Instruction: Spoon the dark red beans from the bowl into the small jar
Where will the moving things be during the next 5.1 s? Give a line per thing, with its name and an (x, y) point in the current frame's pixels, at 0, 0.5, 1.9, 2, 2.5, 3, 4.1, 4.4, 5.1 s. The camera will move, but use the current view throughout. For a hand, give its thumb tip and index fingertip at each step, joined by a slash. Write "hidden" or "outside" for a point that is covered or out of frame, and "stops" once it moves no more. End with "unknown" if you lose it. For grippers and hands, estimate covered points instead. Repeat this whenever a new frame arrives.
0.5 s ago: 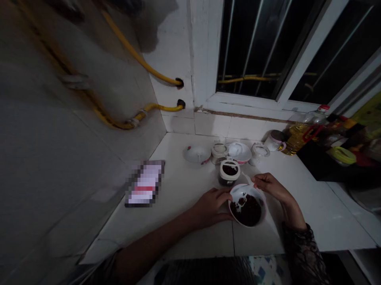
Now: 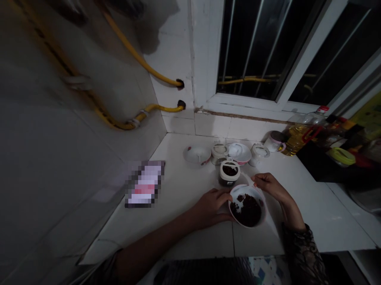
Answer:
small white plastic spoon: (246, 193) (244, 166) (247, 197) (247, 197) (242, 189) (241, 192) (244, 178) (241, 168) (256, 175)
left hand: (236, 222)/(233, 202) (235, 222)/(233, 202) (236, 221)/(232, 202) (236, 221)/(232, 202) (236, 222)/(233, 202) (236, 222)/(233, 202) (235, 222)/(232, 202) (235, 222)/(233, 202) (233, 219)/(233, 213)
right hand: (250, 177)/(257, 187) (256, 160)/(255, 171) (252, 181)/(257, 191) (251, 181)/(257, 192) (247, 181)/(248, 188) (242, 186)/(241, 191) (252, 166)/(254, 177) (249, 167)/(247, 169) (277, 175)/(270, 178)

